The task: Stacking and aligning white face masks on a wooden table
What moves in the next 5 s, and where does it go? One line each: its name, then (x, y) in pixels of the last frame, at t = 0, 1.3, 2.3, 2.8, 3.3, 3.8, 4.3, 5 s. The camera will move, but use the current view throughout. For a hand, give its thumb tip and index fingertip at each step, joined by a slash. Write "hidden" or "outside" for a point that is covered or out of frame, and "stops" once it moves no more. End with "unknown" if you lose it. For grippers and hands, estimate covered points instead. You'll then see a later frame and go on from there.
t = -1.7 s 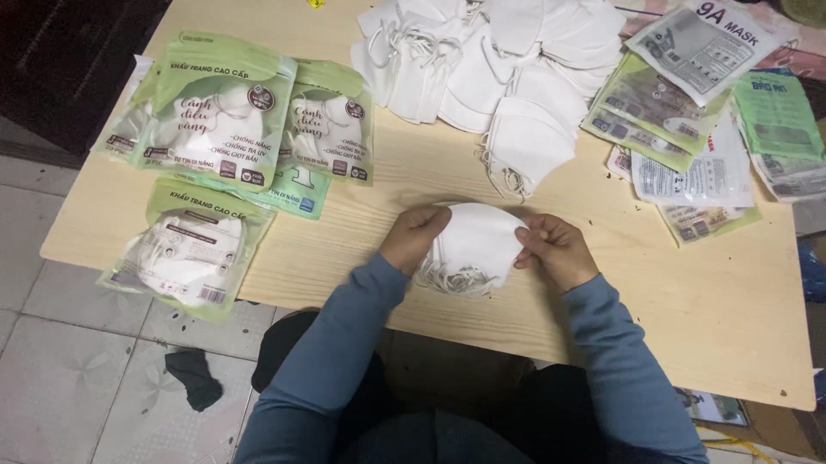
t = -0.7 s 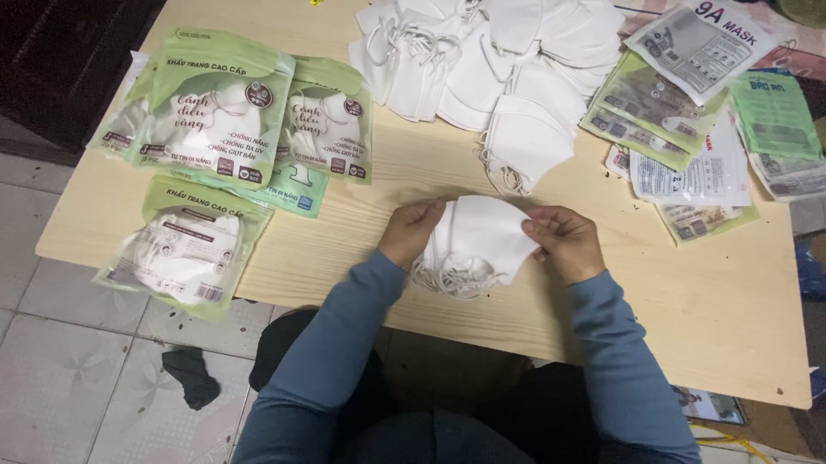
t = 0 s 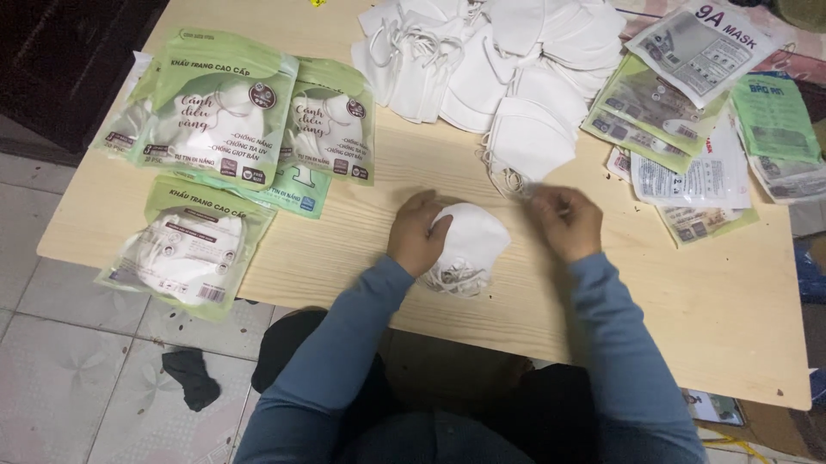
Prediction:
stack of white face masks: (467, 245) (462, 245) (467, 237) (460, 239) (473, 244) (463, 243) (460, 227) (429, 190)
white face mask: (532, 139) (491, 219) hidden hidden hidden hidden hidden hidden
white face mask: hidden (529, 138) (516, 153) (516, 221) (487, 231) (512, 227) (465, 213) hidden
left hand: (451, 211)/(444, 202) (440, 196)/(452, 191) (446, 198)/(453, 191) (443, 198)/(449, 196) (455, 201)/(468, 202) (442, 200)/(454, 196) (425, 191)/(423, 184) (388, 168)/(393, 162)
right hand: (540, 196)/(544, 188) (518, 203)/(525, 197) (546, 145)/(556, 140) (546, 196)/(558, 189) (517, 212)/(524, 210) (544, 206)/(549, 201) (516, 201)/(525, 197) (520, 177)/(542, 143)

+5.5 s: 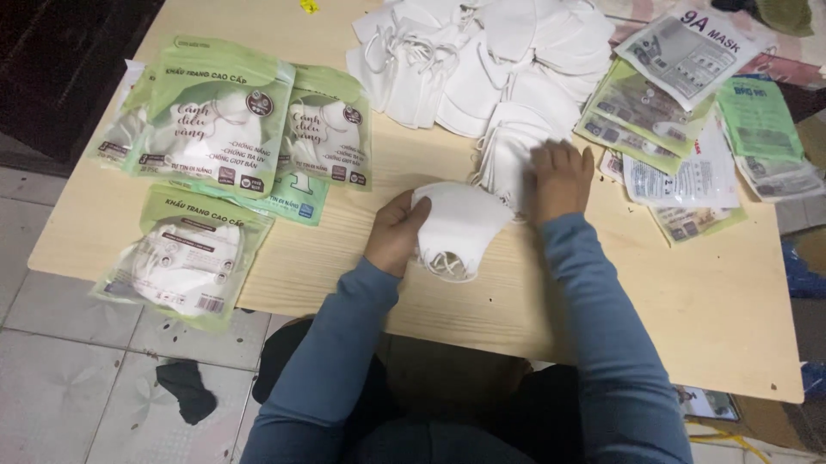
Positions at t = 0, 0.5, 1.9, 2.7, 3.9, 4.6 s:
stack of white face masks: (458, 227) (466, 242) (462, 251) (476, 255) stops
white face mask: hidden (554, 199) (504, 240) hidden hidden hidden
left hand: (427, 198)/(433, 190) (445, 210)/(451, 202) (452, 210)/(462, 218) (465, 225)/(467, 224) (460, 215)/(463, 210) (466, 232)/(470, 210)
right hand: (529, 172)/(535, 154) (594, 190)/(598, 182) (532, 219)/(540, 217) (527, 196)/(539, 186) (495, 244)/(502, 237) (531, 192)/(557, 158)

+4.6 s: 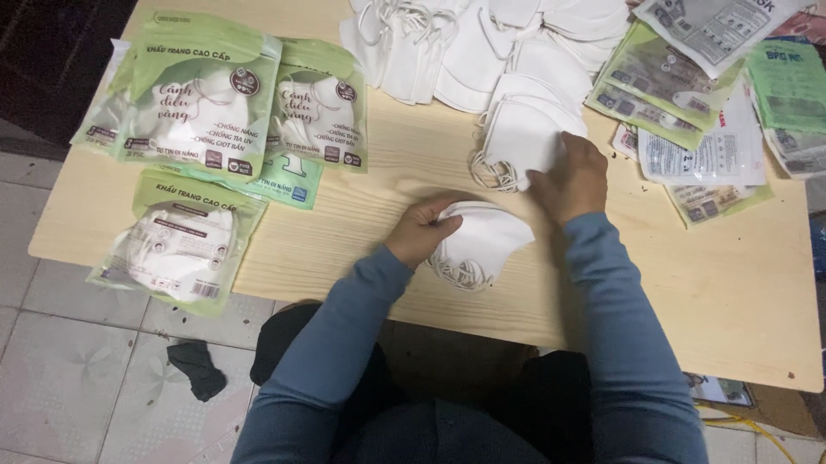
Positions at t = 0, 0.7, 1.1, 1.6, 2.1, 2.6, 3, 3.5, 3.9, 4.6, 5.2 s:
stack of white face masks: (480, 241) (479, 238) (473, 239) (468, 237) (478, 237) (476, 239) (469, 230) (467, 232) (464, 234) (472, 229) (473, 231)
white face mask: (527, 144) (523, 145) (533, 151) (500, 218) hidden hidden hidden hidden hidden hidden hidden
white face mask: hidden hidden hidden hidden (530, 145) (520, 151) (551, 173) (557, 200) (494, 198) (483, 213) hidden
left hand: (465, 215)/(469, 192) (464, 215)/(464, 190) (455, 214)/(469, 196) (454, 193)/(459, 198) (459, 206)/(459, 207) (457, 209)/(459, 202) (448, 194)/(450, 189) (434, 194)/(439, 187) (438, 182)/(447, 178) (443, 189)/(455, 185) (445, 188)/(456, 181)
right hand: (536, 172)/(565, 135) (535, 171)/(564, 132) (556, 166)/(579, 154) (521, 218)/(526, 204) (540, 178)/(548, 172) (552, 159)/(566, 144) (585, 170)/(592, 167) (599, 189)/(596, 175) (524, 194)/(526, 189) (518, 199)/(521, 196) (507, 207)/(511, 201)

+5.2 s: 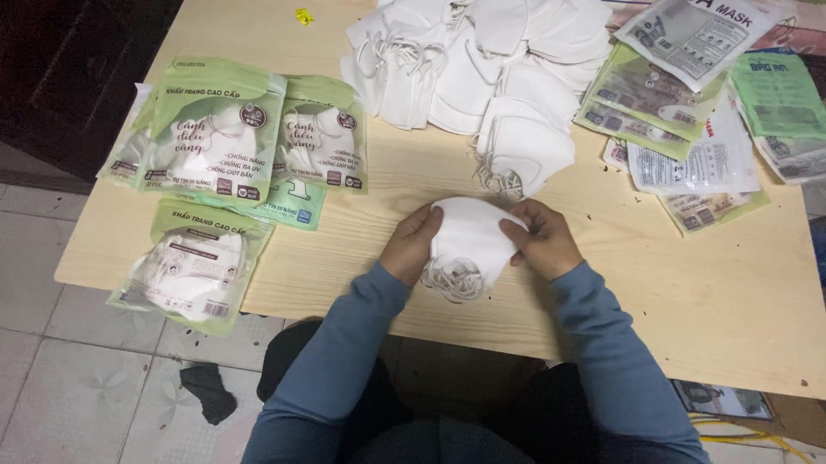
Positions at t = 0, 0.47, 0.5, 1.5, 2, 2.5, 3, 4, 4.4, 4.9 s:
stack of white face masks: (470, 246) (469, 240) (470, 243) (467, 246) (471, 242) (477, 248) (473, 251) (467, 247) (412, 187) (417, 195)
white face mask: (532, 152) (532, 152) (532, 152) (499, 224) hidden hidden hidden hidden hidden hidden
white face mask: hidden hidden hidden hidden (525, 147) (526, 150) (539, 151) (479, 240) hidden hidden
small bunch of white face masks: hidden hidden hidden hidden hidden hidden hidden hidden (462, 254) (491, 207)
left hand: (441, 206)/(451, 200) (440, 208)/(452, 200) (443, 210)/(455, 202) (445, 210)/(454, 203) (443, 209)/(453, 200) (448, 217)/(463, 213) (447, 219)/(458, 209) (441, 202)/(461, 204) (367, 171)/(382, 160) (377, 176)/(386, 167)
right hand: (502, 222)/(506, 216) (536, 170)/(553, 149) (534, 167)/(558, 140) (523, 221)/(524, 215) (522, 187)/(525, 186) (535, 165)/(565, 132) (588, 144)/(598, 146) (505, 222)/(512, 220) (466, 228)/(487, 204) (489, 207)/(511, 173)

